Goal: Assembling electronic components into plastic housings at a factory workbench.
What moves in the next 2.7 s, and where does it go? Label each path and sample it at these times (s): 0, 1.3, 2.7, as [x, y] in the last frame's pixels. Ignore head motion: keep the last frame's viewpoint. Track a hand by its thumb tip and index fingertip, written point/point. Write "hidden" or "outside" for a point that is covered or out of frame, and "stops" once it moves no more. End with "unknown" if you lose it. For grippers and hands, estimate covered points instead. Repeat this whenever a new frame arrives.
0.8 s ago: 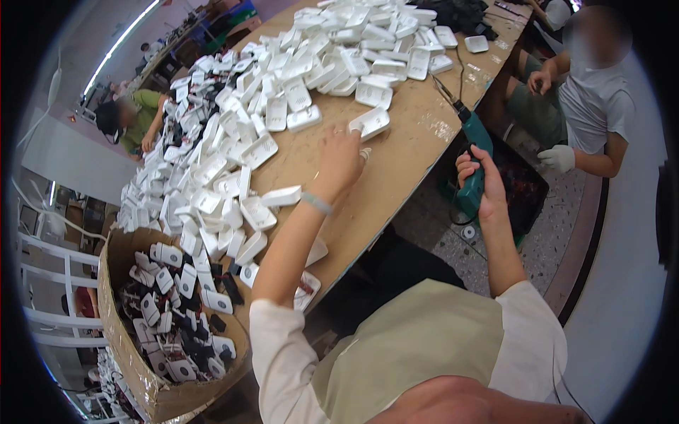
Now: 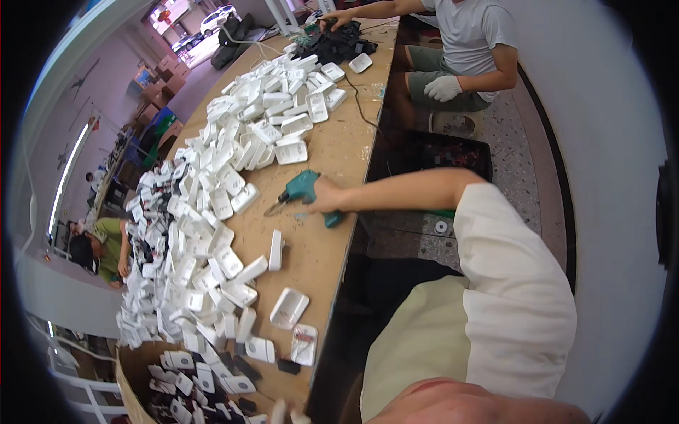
teal electric screwdriver: [306, 191] hidden [293, 233]
left hand: [288, 412]/[276, 403] outside unknown
right hand: [307, 213]/[318, 191] [329, 251]/[298, 228] [313, 331]/[259, 285]

